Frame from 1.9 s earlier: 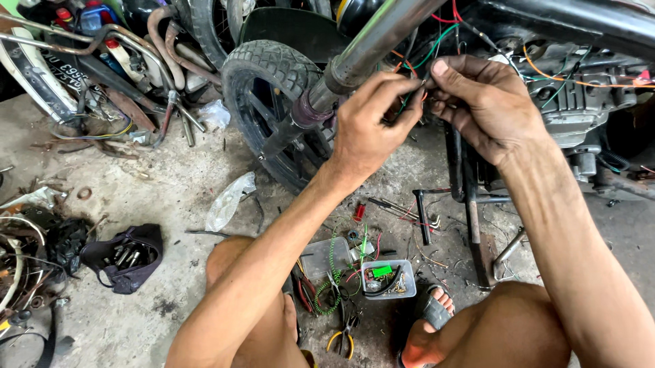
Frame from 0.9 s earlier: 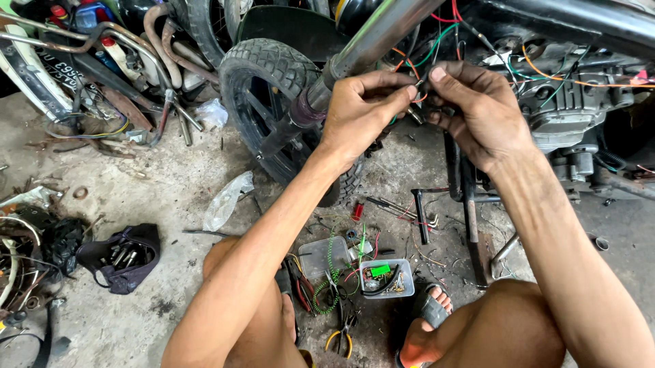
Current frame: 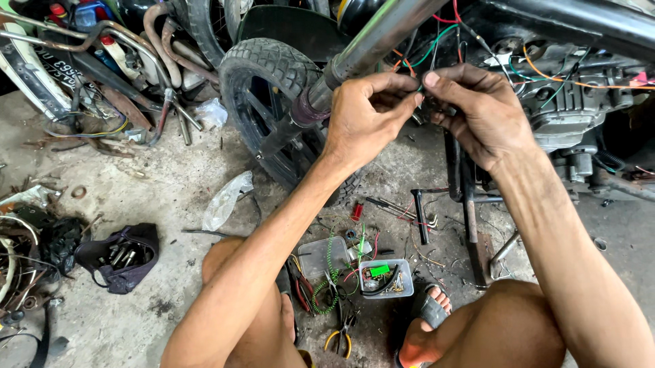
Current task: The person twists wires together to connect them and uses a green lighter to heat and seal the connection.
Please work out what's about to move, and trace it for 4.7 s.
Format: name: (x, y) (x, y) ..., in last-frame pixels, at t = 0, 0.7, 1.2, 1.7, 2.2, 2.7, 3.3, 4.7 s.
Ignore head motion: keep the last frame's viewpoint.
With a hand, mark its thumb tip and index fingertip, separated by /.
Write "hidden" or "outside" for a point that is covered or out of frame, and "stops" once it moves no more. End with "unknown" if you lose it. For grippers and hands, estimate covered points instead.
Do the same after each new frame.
green lighter: (379, 270) (379, 270) (379, 270) (379, 270) (384, 273) (427, 221) (423, 101) (415, 102)
bunch of colored wires: (421, 80) (421, 77) (415, 81) (422, 74) (430, 67) (420, 67) (413, 61) (411, 66)
left hand: (423, 97)/(421, 90) (420, 93)/(416, 83) (411, 92)/(409, 86) (406, 115)/(400, 111) (427, 75)/(423, 68) (413, 76)/(409, 70) (404, 83)/(405, 68) (399, 93)/(407, 77)
right hand: (428, 80)/(431, 82) (433, 73)/(431, 75) (413, 164)/(402, 168) (382, 263)/(380, 258) (389, 272)/(382, 267) (383, 241)/(373, 234) (449, 75)/(402, 101) (434, 71)/(391, 76)

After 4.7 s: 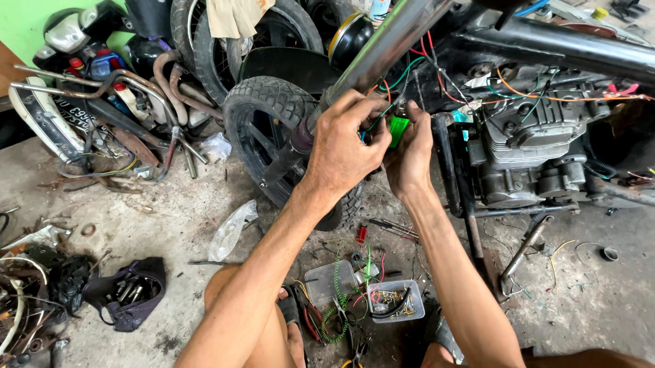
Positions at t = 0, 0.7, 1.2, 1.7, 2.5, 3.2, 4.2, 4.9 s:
green lighter: (397, 127) (398, 130) (400, 129) (398, 126) (396, 127) (397, 123) (423, 129) (438, 118)
left hand: (383, 120)/(388, 106) (383, 121)/(392, 107) (383, 121)/(391, 108) (384, 123)/(391, 109) (381, 112)/(382, 109) (380, 110)/(378, 108) (388, 128)/(389, 120) (396, 129)/(401, 123)
right hand: (413, 99)/(376, 105) (409, 112)/(394, 125) (412, 112)/(397, 123) (407, 111)/(392, 113) (404, 119)/(395, 114) (410, 121)/(403, 114) (435, 110)/(409, 125) (406, 112)/(405, 112)

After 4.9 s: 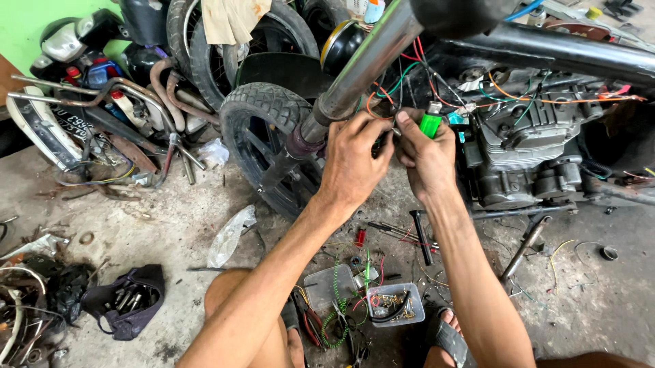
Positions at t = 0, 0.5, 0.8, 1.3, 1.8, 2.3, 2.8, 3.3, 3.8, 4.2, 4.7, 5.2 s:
green lighter: (430, 123) (428, 125) (427, 116) (426, 129) (421, 118) (420, 119) (426, 109) (434, 112) (468, 110) (482, 96) (499, 98) (503, 112)
bunch of colored wires: (390, 108) (388, 109) (388, 105) (390, 107) (384, 104) (386, 105) (387, 104) (392, 102) (413, 101) (418, 99) stops
left hand: (390, 133)/(394, 127) (391, 133)/(394, 127) (390, 131)/(391, 130) (391, 134)/(388, 131) (387, 132)/(385, 131) (381, 133)/(377, 134) (387, 131)/(384, 132) (387, 133)/(386, 134) (376, 132)/(372, 127) (404, 115)/(391, 106) (406, 111)/(407, 111) (402, 98)/(404, 99)
right hand: (400, 116)/(399, 116) (398, 115)/(394, 114) (396, 108)/(392, 108) (404, 105)/(393, 114) (388, 108)/(387, 116) (393, 105)/(398, 115) (392, 102)/(397, 109) (400, 105)/(396, 100) (433, 112)/(429, 117) (449, 106)/(456, 114) (476, 98)/(499, 85) (478, 98)/(480, 95)

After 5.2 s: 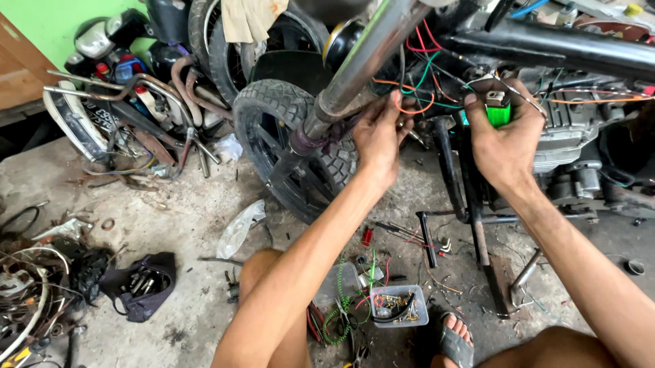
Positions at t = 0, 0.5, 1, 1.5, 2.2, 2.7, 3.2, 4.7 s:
green lighter: (497, 110) (492, 114) (477, 104) (467, 99) (479, 109) (479, 104) (479, 113) (463, 121)
bunch of colored wires: (418, 96) (425, 89) (424, 85) (420, 82) stops
left hand: (398, 95)/(401, 96) (419, 94)/(416, 91) (427, 89)/(424, 89) (422, 92)/(420, 85) (422, 87)/(420, 82) (421, 82)/(419, 83) (412, 85)/(411, 90) (414, 84)/(412, 91)
right hand: (473, 95)/(475, 93) (471, 98)/(467, 90) (448, 92)/(453, 83) (440, 90)/(440, 82) (449, 93)/(449, 90) (447, 95)/(449, 81) (450, 95)/(455, 78) (452, 99)/(452, 87)

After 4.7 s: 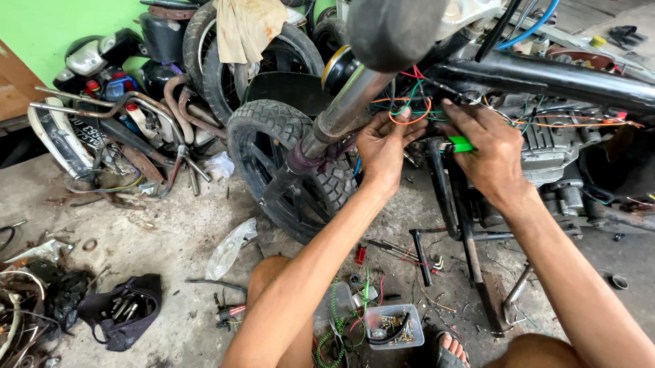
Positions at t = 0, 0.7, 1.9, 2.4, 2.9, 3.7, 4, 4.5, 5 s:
left hand: (409, 108)/(407, 115) (408, 108)/(406, 115) (402, 115)/(406, 118) (439, 150)/(444, 141) (375, 155)/(369, 151) (411, 115)/(424, 107) (415, 116)/(421, 108) (402, 110)/(419, 110) (407, 103)/(410, 106)
right hand: (446, 123)/(446, 112) (444, 125)/(446, 109) (441, 124)/(438, 123) (438, 120)/(439, 117) (440, 126)/(439, 121) (441, 123)/(443, 118) stops

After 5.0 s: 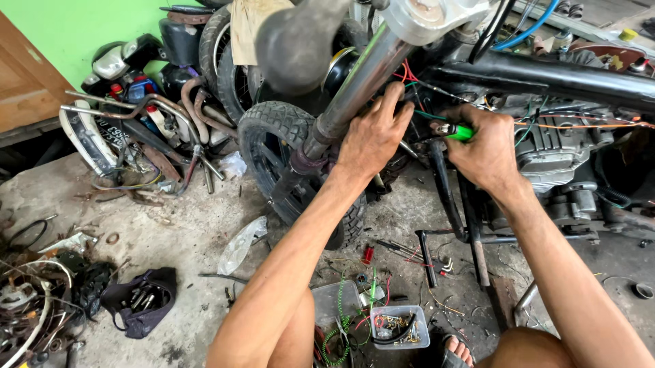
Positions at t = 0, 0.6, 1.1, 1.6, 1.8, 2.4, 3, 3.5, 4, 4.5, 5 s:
green lighter: (456, 132) (459, 139) (464, 131) (460, 136) (449, 144) (440, 142) (439, 148) (428, 148) (439, 146) (459, 136) (461, 131)
bunch of colored wires: (413, 102) (415, 101) (415, 100) (414, 103) (413, 103) (398, 111) (400, 107) (395, 107) (401, 111) (414, 104) (411, 103)
left hand: (402, 103)/(405, 106) (400, 106)/(402, 109) (399, 109)/(401, 111) (398, 106)/(398, 111) (399, 107)/(400, 110) (380, 131)/(381, 128) (393, 104)/(387, 114) (387, 102)/(383, 112) (409, 143)/(423, 130) (410, 128)/(421, 114) (400, 123)/(412, 113)
right hand: (438, 125)/(441, 117) (441, 120)/(440, 114) (436, 117)/(438, 109) (435, 119)/(436, 111) (437, 120)/(437, 119) (437, 119)/(433, 117) (439, 125)/(431, 125) (426, 122)/(420, 122) (429, 123)/(427, 125) (436, 122)/(438, 107) (436, 118)/(435, 111)

